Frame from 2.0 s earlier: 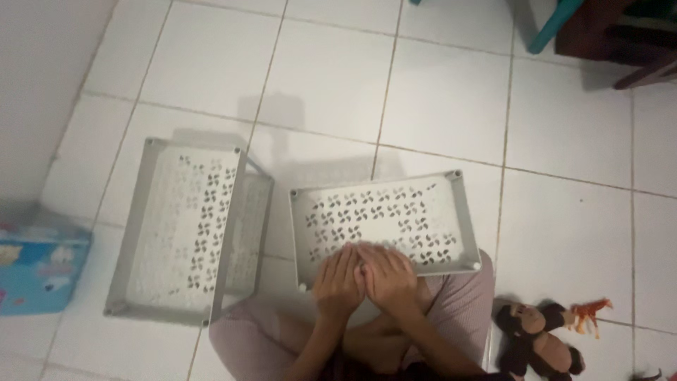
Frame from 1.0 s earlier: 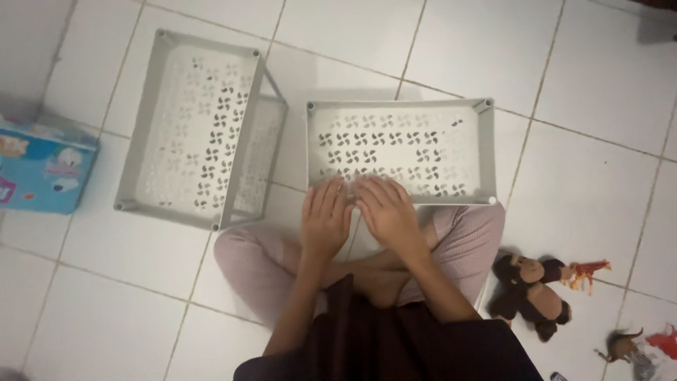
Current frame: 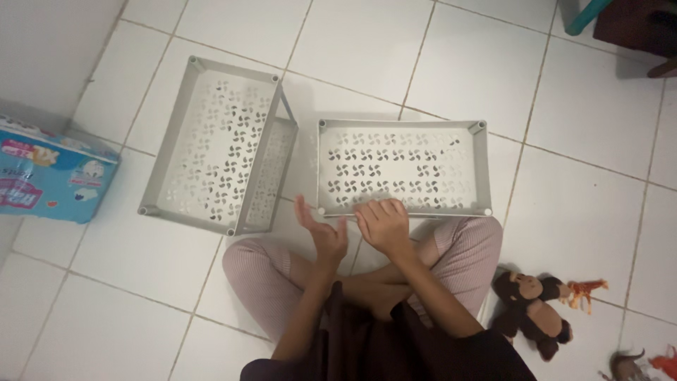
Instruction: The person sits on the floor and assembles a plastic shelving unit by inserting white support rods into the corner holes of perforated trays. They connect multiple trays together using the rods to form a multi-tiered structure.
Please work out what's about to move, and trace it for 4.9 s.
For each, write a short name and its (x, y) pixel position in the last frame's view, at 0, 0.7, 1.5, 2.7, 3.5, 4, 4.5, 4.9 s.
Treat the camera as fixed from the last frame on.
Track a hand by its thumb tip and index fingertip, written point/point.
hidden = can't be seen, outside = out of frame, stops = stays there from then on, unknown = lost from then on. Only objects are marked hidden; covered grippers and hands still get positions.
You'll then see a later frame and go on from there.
grey perforated plastic tray: (403, 168) (405, 170) (407, 167) (408, 169) (408, 168) (397, 154) (391, 143) (378, 143)
left hand: (340, 217)/(305, 204) (322, 215)/(318, 191) (326, 218)/(335, 208) (318, 207)/(338, 212) (335, 212)/(335, 218) (305, 194)/(310, 183) (359, 184)/(322, 173) (377, 190)/(344, 176)
right hand: (356, 212)/(360, 208) (325, 229)/(332, 215) (329, 221)/(340, 220) (327, 218)/(337, 217) (326, 219)/(336, 217) (377, 203)/(380, 190) (390, 200)/(388, 186) (386, 203)/(385, 195)

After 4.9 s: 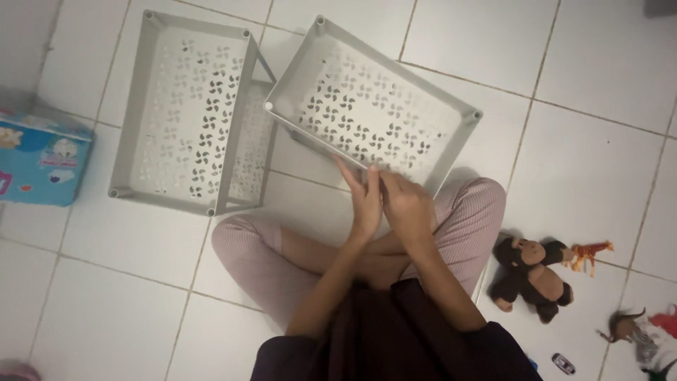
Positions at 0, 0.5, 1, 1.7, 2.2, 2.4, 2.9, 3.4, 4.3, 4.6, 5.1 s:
grey perforated plastic tray: (372, 114) (372, 105) (401, 99) (400, 107) (403, 106) (394, 102) (399, 103) (406, 115) (409, 115) (395, 118) (396, 118)
left hand: (373, 167)/(336, 152) (342, 166)/(333, 148) (347, 197)/(360, 182) (355, 199)/(365, 195) (354, 199)/(365, 196) (335, 187)/(343, 177) (380, 209)/(372, 197) (375, 226)/(377, 203) (353, 202)/(361, 200) (336, 205)/(345, 202) (338, 179)/(308, 173)
right hand: (382, 183)/(382, 174) (367, 213)/(369, 193) (350, 196)/(358, 187) (346, 202)/(359, 198) (346, 202)/(357, 196) (370, 200)/(375, 189) (351, 195)/(358, 193) (367, 227)/(375, 204) (348, 213)/(352, 198) (366, 196)/(363, 184) (389, 173)/(388, 166)

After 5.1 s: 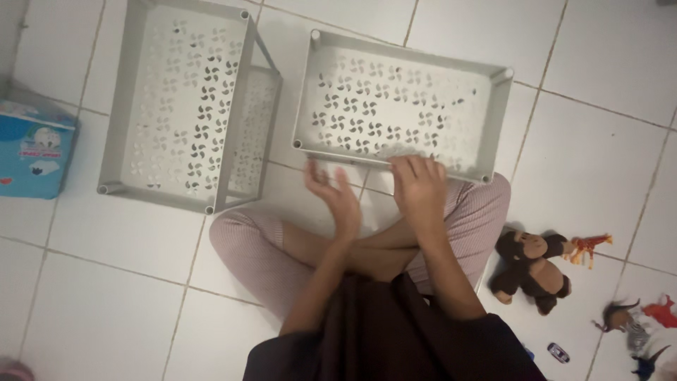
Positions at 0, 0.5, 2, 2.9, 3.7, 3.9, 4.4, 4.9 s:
grey perforated plastic tray: (402, 107) (388, 98) (418, 98) (397, 93) (410, 96) (426, 106) (406, 97) (394, 96)
left hand: (338, 170)/(307, 163) (346, 153)/(327, 133) (362, 197)/(375, 194) (389, 205)/(363, 189) (357, 195)/(365, 197) (357, 191)/(365, 197) (329, 188)/(318, 165) (374, 168)/(335, 144)
right hand: (393, 165)/(392, 158) (407, 179)/(409, 164) (364, 201)/(381, 201) (358, 186)/(368, 185) (352, 203)/(362, 187) (352, 204)/(364, 191) (407, 158)/(414, 148) (399, 170)/(392, 151)

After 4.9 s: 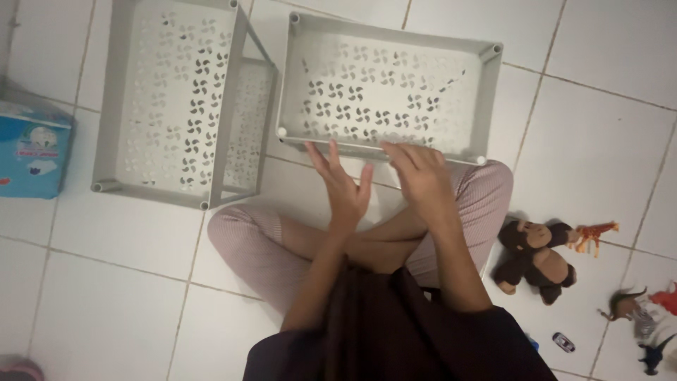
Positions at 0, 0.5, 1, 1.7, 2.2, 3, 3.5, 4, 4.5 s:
grey perforated plastic tray: (388, 90) (373, 86) (374, 88) (361, 91) (373, 90) (375, 87) (383, 88) (379, 87) (375, 85)
left hand: (370, 165)/(330, 141) (381, 174)/(356, 151) (402, 214)/(403, 188) (360, 198)/(370, 194) (355, 195)/(368, 193) (348, 188)/(361, 186) (355, 193)/(362, 193) (364, 204)/(344, 170) (353, 192)/(333, 165)
right hand: (395, 166)/(387, 146) (389, 175)/(389, 162) (388, 174)/(395, 176) (369, 212)/(379, 199) (361, 209)/(376, 195) (353, 206)/(370, 195) (356, 208)/(374, 198) (371, 201)/(373, 178) (401, 186)/(401, 176)

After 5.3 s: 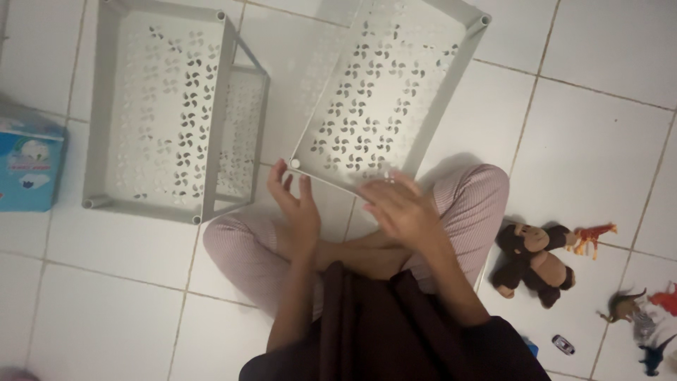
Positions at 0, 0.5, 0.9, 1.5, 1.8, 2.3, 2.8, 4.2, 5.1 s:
grey perforated plastic tray: (386, 90) (386, 86) (418, 102) (414, 104) (415, 106) (415, 110) (429, 114) (430, 124) (430, 113)
left hand: (305, 178)/(281, 161) (349, 187)/(309, 165) (333, 176)/(314, 151) (354, 201)/(358, 184) (354, 205)/(362, 191) (347, 201)/(359, 198) (353, 199)/(365, 196) (344, 199)/(360, 195) (363, 188)/(358, 187)
right hand: (362, 201)/(357, 187) (376, 205)/(381, 195) (358, 216)/(365, 204) (364, 216)/(371, 202) (362, 217)/(370, 203) (354, 216)/(366, 201) (354, 218)/(371, 206) (347, 215)/(355, 196) (345, 185)/(362, 204)

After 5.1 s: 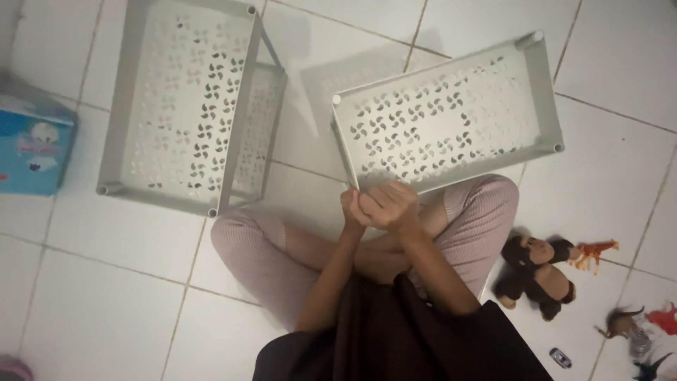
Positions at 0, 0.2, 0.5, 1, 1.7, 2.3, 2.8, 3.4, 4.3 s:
grey perforated plastic tray: (445, 123) (447, 125) (458, 64) (421, 103) (343, 88) (355, 84) (346, 75) (340, 78) (344, 71)
scribbled grey tray with four rods: hidden hidden (382, 141) (411, 141) (408, 128) (455, 97) (459, 87) stops
left hand: (371, 192)/(366, 191) (369, 194)/(361, 191) (333, 161)/(346, 179) (319, 165)/(330, 139) (300, 193)/(286, 164) (320, 187)/(297, 160) (331, 176)/(307, 153) (338, 145)/(309, 135) (340, 142)/(298, 140)
right hand: (360, 189)/(376, 208) (360, 189)/(376, 210) (414, 182)/(431, 206) (366, 198)/(386, 213) (343, 188)/(348, 166) (437, 157)/(437, 146) (393, 167)/(400, 155) (370, 138)/(377, 123) (374, 133)/(383, 116)

